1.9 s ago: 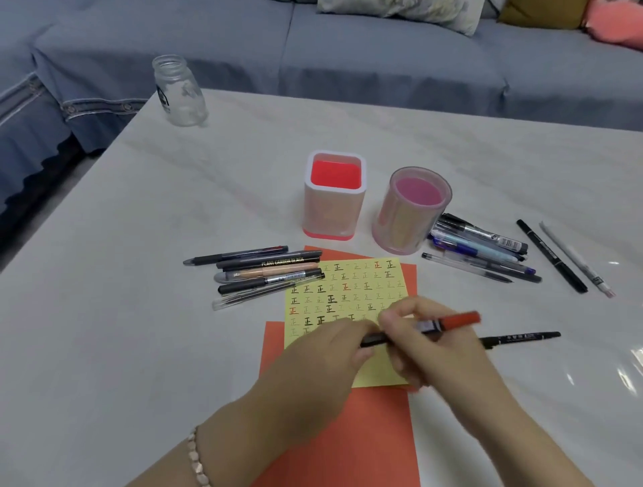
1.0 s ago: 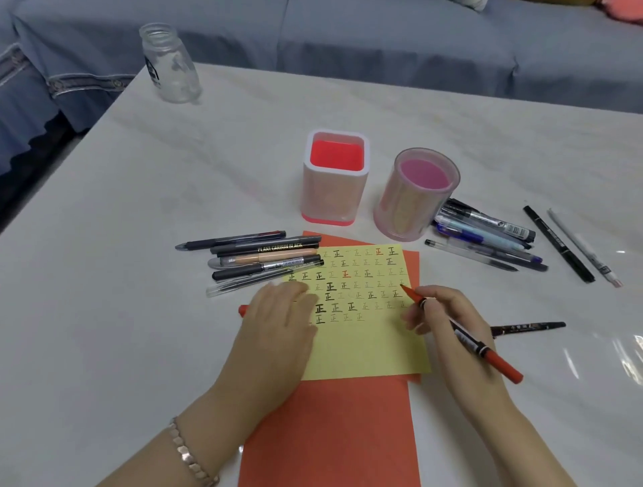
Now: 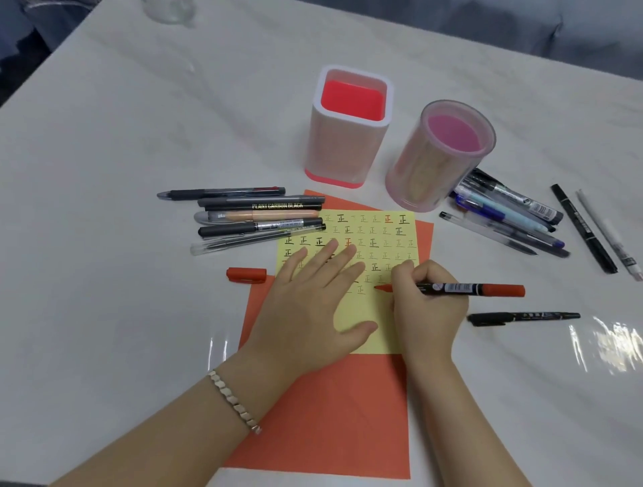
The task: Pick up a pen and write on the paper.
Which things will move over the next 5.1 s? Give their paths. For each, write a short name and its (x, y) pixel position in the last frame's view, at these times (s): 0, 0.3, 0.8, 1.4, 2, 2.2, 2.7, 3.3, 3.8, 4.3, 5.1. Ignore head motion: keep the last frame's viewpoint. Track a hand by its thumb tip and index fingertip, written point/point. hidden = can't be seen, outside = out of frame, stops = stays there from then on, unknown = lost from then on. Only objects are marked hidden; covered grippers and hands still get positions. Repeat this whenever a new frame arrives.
red and black marker: (449, 288) (445, 288) (446, 288) (446, 288) (446, 288) (446, 288) (465, 293) (472, 318) (497, 327) (483, 334) (514, 310)
red marker cap: (246, 275) (246, 275) (246, 275) (246, 275) (246, 275) (246, 275) (246, 275) (255, 281) (343, 292) (373, 310) hidden
left hand: (376, 321)/(363, 266) (376, 320)/(362, 265) (376, 321)/(363, 263) (377, 322)/(364, 264) (377, 320)/(364, 264) (377, 320)/(364, 264) (376, 322)/(363, 269) (256, 284)/(253, 283) (360, 292)/(364, 280) (395, 318)/(406, 317) (499, 303)/(452, 286)
right hand: (402, 265)/(404, 297) (398, 263)/(402, 293) (401, 264)/(406, 295) (401, 270)/(410, 297) (400, 272)/(407, 298) (398, 272)/(405, 299) (413, 268)/(417, 295) (406, 277)/(422, 306) (558, 291)/(427, 288) (508, 289)/(422, 309) (497, 269)/(500, 321)

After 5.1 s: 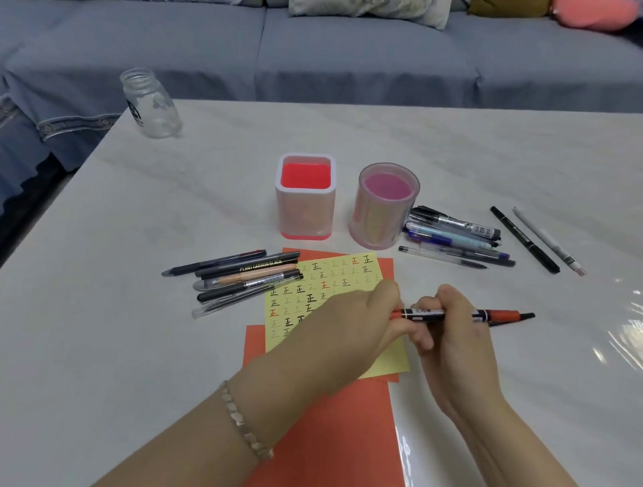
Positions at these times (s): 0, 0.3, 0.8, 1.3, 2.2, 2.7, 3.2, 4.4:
red and black marker: (442, 315) (391, 303) (256, 304) (248, 309) stops
clear pen with black ends: (442, 258) (442, 258) (435, 256) (453, 239) (447, 304) (412, 299) stops
left hand: (426, 311)/(390, 305) (372, 307)/(370, 313) (233, 311)/(231, 313) (350, 343)/(340, 308) (352, 343)/(341, 308) (363, 342)/(350, 297) stops
right hand: (431, 285)/(426, 325) (369, 308)/(378, 320) (421, 249)/(424, 249) (452, 212)/(464, 224) (399, 275)/(399, 300) (372, 281)/(382, 315) (372, 291)/(379, 317) (375, 295)/(383, 318)

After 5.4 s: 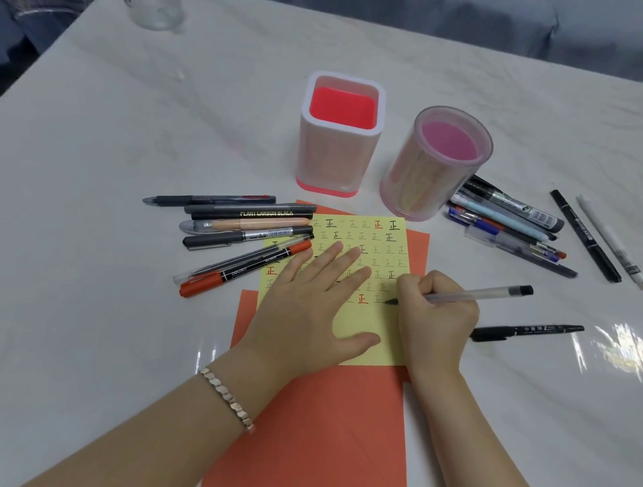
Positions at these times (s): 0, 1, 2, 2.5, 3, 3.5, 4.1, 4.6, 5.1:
clear pen with black ends: (458, 295) (377, 279) (243, 250) stops
black marker: (526, 330) (526, 330) (409, 284) (452, 294) (467, 323) (428, 312) (491, 309) (476, 291) (462, 298)
black marker cap: (489, 333) hidden hidden hidden (393, 361) (307, 314) (251, 283) stops
left hand: (380, 333)/(368, 271) (365, 271)/(372, 282) (402, 286)/(422, 304) (441, 326)/(441, 310) (454, 361)/(434, 371) (257, 320)/(280, 279) (382, 324)/(371, 280) (390, 326)/(383, 275) (390, 326)/(383, 274)
right hand: (407, 279)/(418, 311) (445, 319)/(430, 271) (466, 297)/(483, 262) (402, 265)/(440, 322) (430, 320)/(486, 366) (385, 353)/(391, 298) (522, 306)/(465, 268) (430, 248)/(437, 295) (422, 267)/(429, 306)

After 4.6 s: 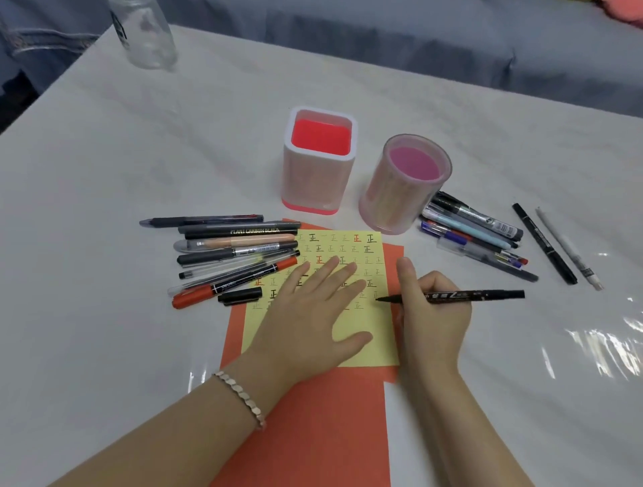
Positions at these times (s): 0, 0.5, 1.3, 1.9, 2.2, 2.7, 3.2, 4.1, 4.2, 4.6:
black marker: (451, 297) (436, 304) (438, 303) (438, 304) (437, 303) (436, 304) (458, 310) (453, 333) (458, 337) (496, 349)
black marker cap: (241, 296) (241, 296) (241, 296) (241, 296) (241, 296) (241, 296) (241, 296) (247, 292) (247, 292) (314, 295)
left hand: (370, 331)/(364, 285) (371, 330)/(364, 283) (373, 330)/(364, 284) (372, 330)/(363, 284) (372, 330)/(363, 284) (371, 330)/(363, 284) (371, 332)/(364, 286) (235, 304)/(232, 305) (236, 304)/(231, 304) (321, 299)/(336, 287)
right hand: (402, 257)/(410, 299) (398, 276)/(404, 310) (399, 276)/(404, 309) (398, 282)/(407, 312) (399, 282)/(406, 312) (395, 287)/(404, 313) (416, 282)/(419, 311) (392, 294)/(403, 325) (393, 296)/(403, 326) (515, 292)/(418, 296)

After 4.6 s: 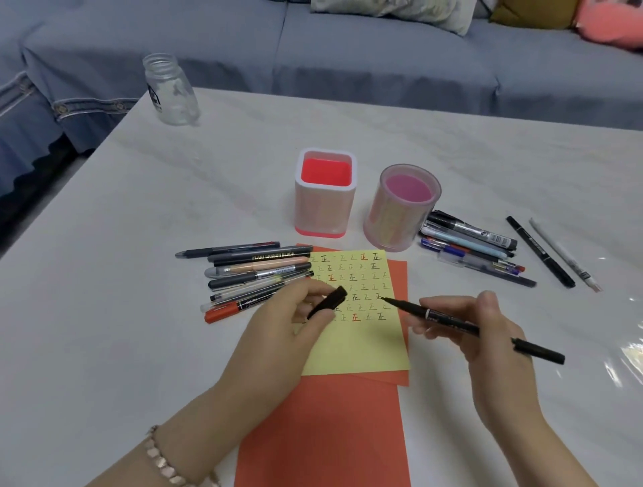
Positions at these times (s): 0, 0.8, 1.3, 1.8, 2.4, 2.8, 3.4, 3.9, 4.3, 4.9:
black marker: (473, 329) (456, 337) (445, 310) (295, 285) (251, 263) (259, 265) stops
black marker cap: (328, 302) (384, 337) hidden hidden hidden (226, 277) stops
light blue pen: (464, 242) (464, 242) (464, 242) (449, 236) (418, 283) (409, 289) (443, 307) (461, 322) (454, 306) (442, 310)
clear pen cap: hidden hidden hidden hidden hidden hidden (358, 328) (272, 317) stops
left hand: (334, 308)/(346, 295) (395, 327)/(400, 339) (418, 306)/(415, 317) (284, 288)/(292, 282) (309, 276)/(304, 243) (387, 304)/(387, 293) (391, 328)/(368, 324) (346, 326)/(340, 308) (380, 338)/(365, 303) (386, 343)/(379, 299)
right hand: (489, 285)/(415, 298) (447, 304)/(442, 345) (417, 315)/(426, 316) (458, 236)/(453, 232) (412, 283)/(399, 277) (428, 317)/(412, 286) (404, 285)/(429, 311) (426, 295)/(419, 313) (417, 288)/(428, 313) (406, 294)/(418, 316)

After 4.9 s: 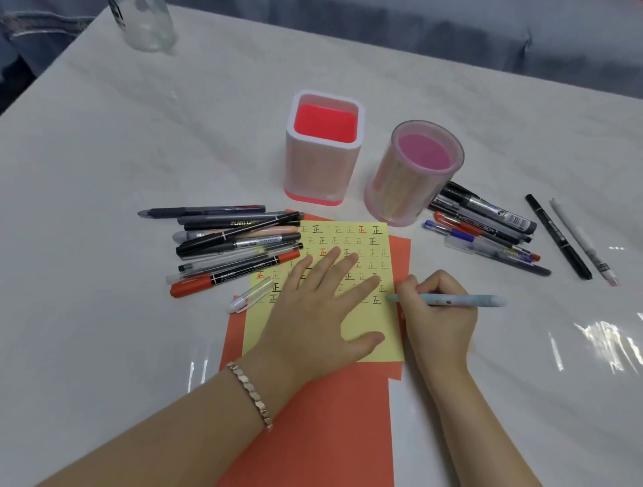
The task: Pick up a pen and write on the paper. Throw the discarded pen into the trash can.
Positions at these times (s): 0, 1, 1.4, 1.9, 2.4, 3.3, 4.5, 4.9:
light blue pen: (447, 299) (427, 338) (443, 335) (469, 335) (394, 337) (398, 321) outside outside
clear pen cap: (251, 296) (251, 296) (251, 296) (251, 296) (256, 297) (287, 315) hidden hidden
left hand: (380, 332)/(375, 281) (389, 346)/(366, 278) (390, 349)/(369, 266) (383, 334)/(367, 277) (253, 305)/(249, 303) (324, 322)/(331, 310) outside outside
right hand: (407, 277)/(419, 304) (379, 322)/(381, 325) (408, 326)/(409, 337) (425, 321)/(425, 327) (345, 331)/(352, 335) (420, 301)/(361, 330) outside outside

